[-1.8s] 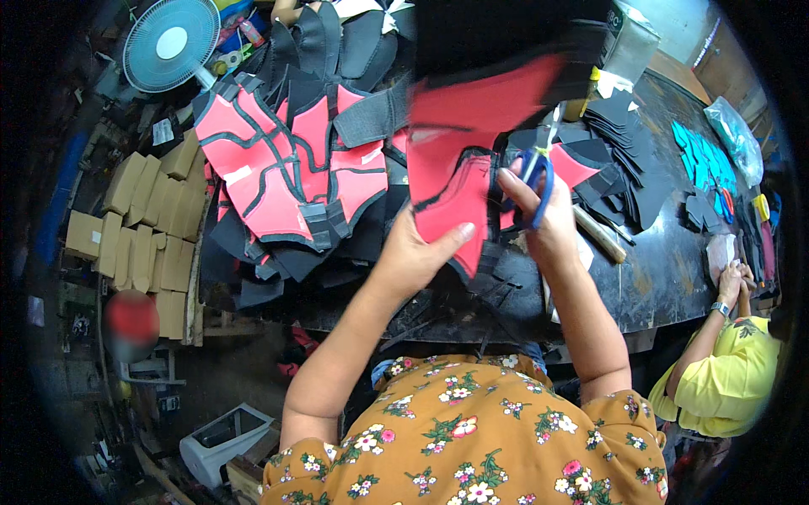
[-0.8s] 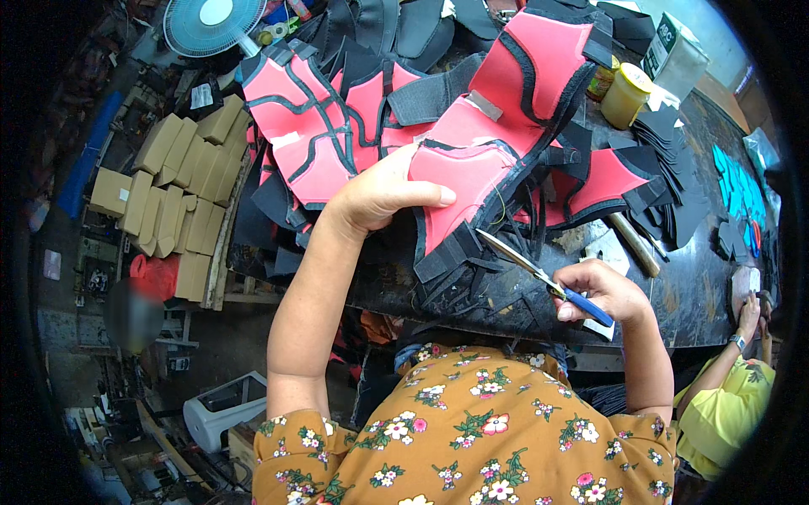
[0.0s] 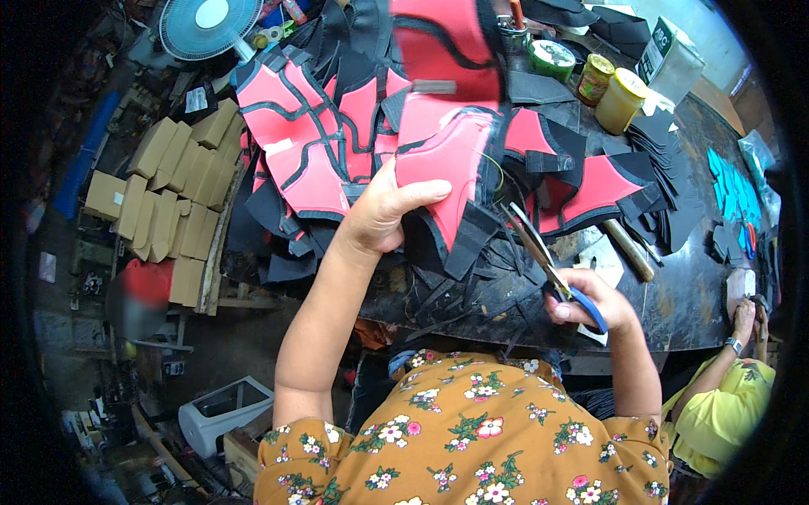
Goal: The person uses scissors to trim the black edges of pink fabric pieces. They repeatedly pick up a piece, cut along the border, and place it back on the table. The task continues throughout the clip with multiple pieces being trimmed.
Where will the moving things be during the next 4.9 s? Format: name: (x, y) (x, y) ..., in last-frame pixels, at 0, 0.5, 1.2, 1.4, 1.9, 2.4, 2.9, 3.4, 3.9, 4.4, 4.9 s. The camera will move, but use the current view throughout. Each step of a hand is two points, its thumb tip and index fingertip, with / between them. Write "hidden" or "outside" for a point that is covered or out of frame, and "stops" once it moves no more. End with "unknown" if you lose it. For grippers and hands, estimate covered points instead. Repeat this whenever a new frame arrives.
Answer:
blue-handled scissors: (556, 278) (533, 258) (538, 250) (540, 244) (540, 244) (537, 248) (545, 280) (544, 256) stops
pink fabric piece with black edges: (449, 114) (450, 127) (448, 174) (446, 179) (452, 188) (453, 201) (438, 201) (451, 206) (451, 213) (454, 217) (456, 218)
left hand: (445, 192)/(455, 154) (474, 212)/(456, 164) (467, 198)/(445, 164) (475, 202)/(446, 168) (483, 218)/(460, 182) (484, 220)/(473, 201) (451, 195)/(439, 181) (479, 234)/(464, 200) (481, 237)/(476, 219) (485, 235)/(476, 218) (486, 234)/(471, 210)
right hand: (549, 317)/(557, 310) (519, 290)/(520, 288) (533, 315)/(534, 309) (537, 309)/(526, 291) (541, 300)/(528, 270) (538, 305)/(531, 286) (543, 330)/(529, 308) (550, 322)/(540, 291) (549, 305)/(538, 282) (545, 314)/(537, 293) (541, 310)/(534, 293)

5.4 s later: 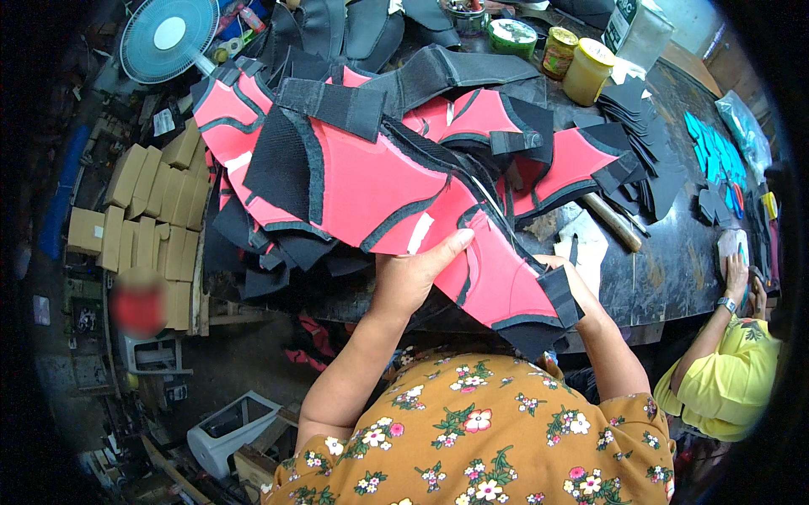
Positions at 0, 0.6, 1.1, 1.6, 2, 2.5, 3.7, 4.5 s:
blue-handled scissors: (518, 247) (514, 254) (509, 254) (515, 261) (519, 257) (517, 243) (501, 220) (485, 191)
pink fabric piece with black edges: (432, 221) (437, 226) (439, 226) (442, 240) (452, 257) (472, 282) (480, 289) (485, 290)
left hand: (463, 230)/(446, 208) (396, 187)/(413, 176) (401, 197)/(419, 182) (407, 206)/(421, 189) (419, 228)/(434, 211) (453, 249)/(451, 223) (429, 217)/(434, 196) (436, 218)/(433, 189)
right hand: (519, 280)/(508, 274) (510, 307)/(493, 271) (500, 296)/(490, 275) (510, 306)/(515, 297) (511, 296)/(523, 291) (508, 284)/(492, 261) (500, 287)/(484, 265) (486, 285)/(472, 258)

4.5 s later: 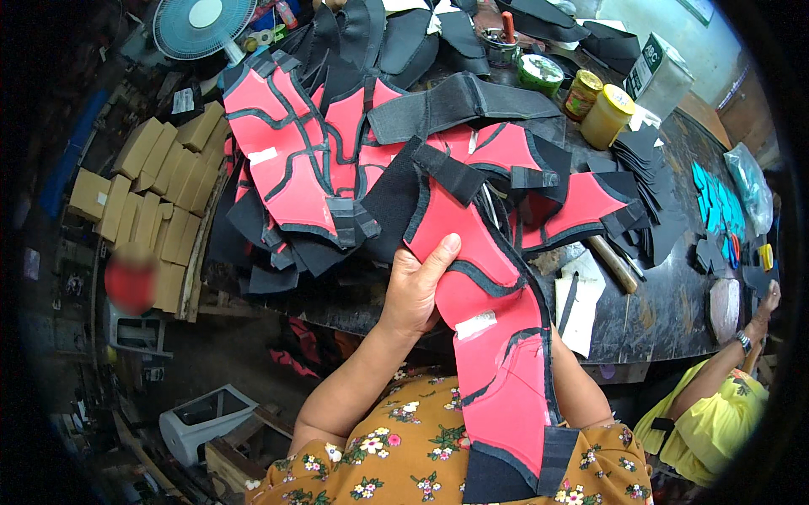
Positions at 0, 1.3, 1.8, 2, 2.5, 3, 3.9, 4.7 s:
blue-handled scissors: (498, 221) (533, 266) (527, 273) (516, 281) (524, 277) (526, 271) stops
pink fabric piece with black edges: (490, 316) (424, 307) (236, 108) (256, 131) (257, 127) (274, 149) (282, 144) (283, 135)
left hand: (454, 242)/(453, 213) (415, 259)/(422, 209) (196, 54)/(181, 42) (286, 119)/(247, 70) (249, 112)/(236, 79) (269, 131)/(279, 98) (264, 115)/(264, 78) (462, 127)/(456, 63)
right hand: (487, 311)/(477, 283) (530, 308)/(552, 298) (522, 308)/(531, 305) (511, 315)/(520, 311) (521, 310)/(524, 308) (520, 303)/(521, 303) (528, 298)/(522, 298) (521, 300)/(519, 302)

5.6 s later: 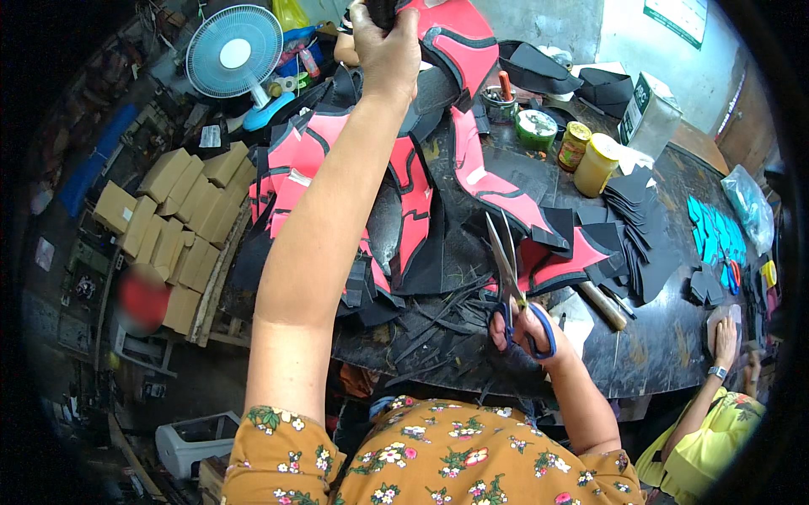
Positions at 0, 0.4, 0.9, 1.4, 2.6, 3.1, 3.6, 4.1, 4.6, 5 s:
blue-handled scissors: (513, 290) (461, 188) (527, 144) (525, 159) (510, 305) (514, 318) (516, 315) (499, 311) stops
pink fabric piece with black edges: (436, 44) (419, 40) (447, 190) (476, 203) (437, 215) (418, 227) (417, 227) (404, 186) (412, 195) (410, 195)
left hand: (414, 8)/outside (394, 12)/outside (435, 287)/(418, 218) (466, 232)/(437, 216) (428, 267)/(433, 240) (405, 271)/(415, 242) (401, 272)/(414, 245) (438, 270)/(430, 239) (448, 280)/(439, 251) (456, 282)/(446, 256)
right hand: (527, 312)/(500, 331) (493, 175)/(445, 217) (545, 140)/(510, 160) (532, 157)/(513, 178) (496, 341)/(503, 331) (518, 355)/(537, 340) (519, 353)/(544, 329) (487, 347)/(494, 341) (477, 336)/(485, 330) (477, 337)/(482, 331)

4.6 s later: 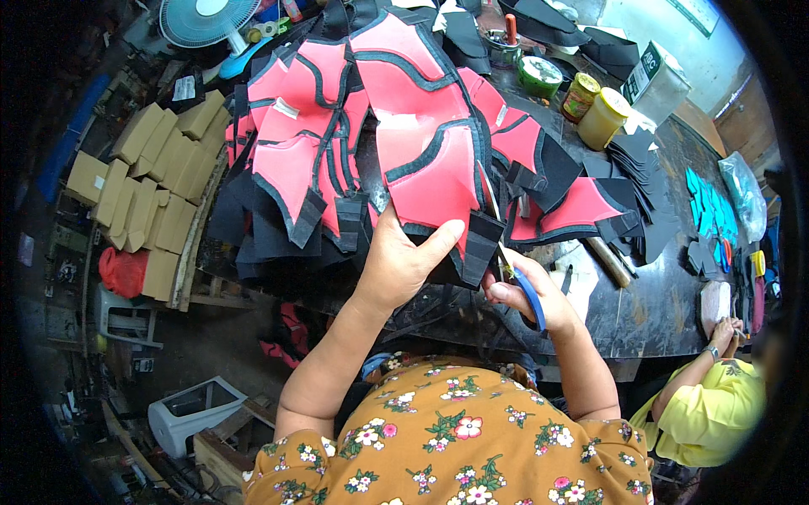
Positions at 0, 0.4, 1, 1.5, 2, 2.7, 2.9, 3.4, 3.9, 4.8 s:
blue-handled scissors: (504, 259) (504, 259) (537, 297) (537, 287) (533, 281) (520, 249) (522, 249) (529, 252) (514, 266) (517, 270)
pink fabric piece with black edges: (421, 129) (418, 130) (440, 149) (447, 158) (448, 156) (445, 167) (447, 168) (461, 184) (454, 235) (456, 242)
left hand: (459, 228)/(449, 194) (468, 230)/(457, 200) (474, 222)/(448, 180) (476, 236)/(446, 189) (473, 233)/(445, 185) (479, 239)/(444, 197) (481, 244)/(448, 196) (496, 261)/(447, 199) (437, 200)/(438, 206) (436, 203)/(430, 180)
right hand: (487, 291)/(494, 285) (484, 292)/(489, 286) (513, 324)/(502, 303) (512, 303)/(499, 275) (521, 305)/(502, 273) (508, 310)/(503, 285) (509, 303)/(501, 279) (524, 298)/(508, 277) (509, 322)/(497, 301) (510, 323)/(496, 296)

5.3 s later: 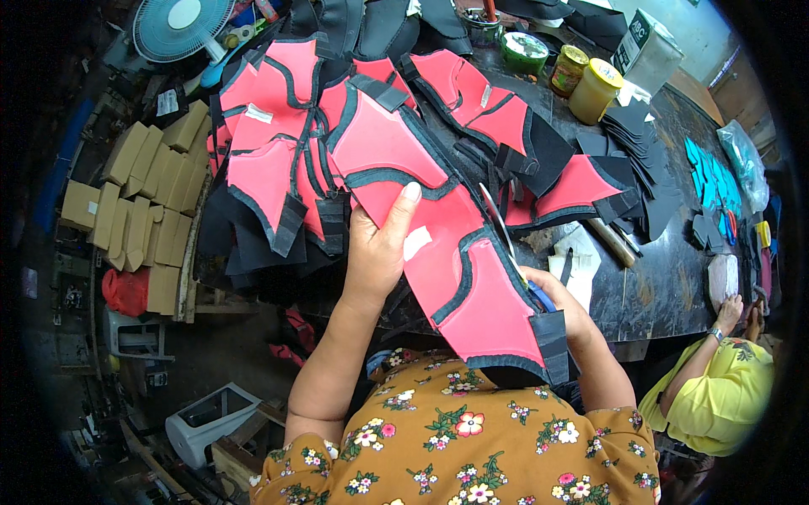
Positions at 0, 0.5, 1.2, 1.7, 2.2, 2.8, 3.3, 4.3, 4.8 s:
blue-handled scissors: (516, 261) (512, 260) (515, 265) (516, 267) (516, 266) (515, 257) (516, 268) (502, 217) (521, 268)
pink fabric piece with black edges: (437, 231) (438, 230) (450, 249) (450, 252) (464, 274) (477, 294) (472, 309) (491, 310) (469, 308)
left hand: (414, 193)/(409, 172) (414, 194)/(409, 173) (431, 204)/(429, 189) (431, 206)/(433, 194) (449, 234)/(455, 223) (461, 258)/(465, 244) (425, 229)/(427, 194) (444, 228)/(458, 214) (426, 218)/(425, 178)
right hand: (509, 310)/(506, 296) (503, 309)/(509, 300) (501, 296)/(505, 287) (504, 296)/(515, 293) (504, 293)/(497, 279) (503, 296)/(486, 273) (502, 318)/(485, 296) (500, 305)/(485, 284) (507, 301)/(496, 288)

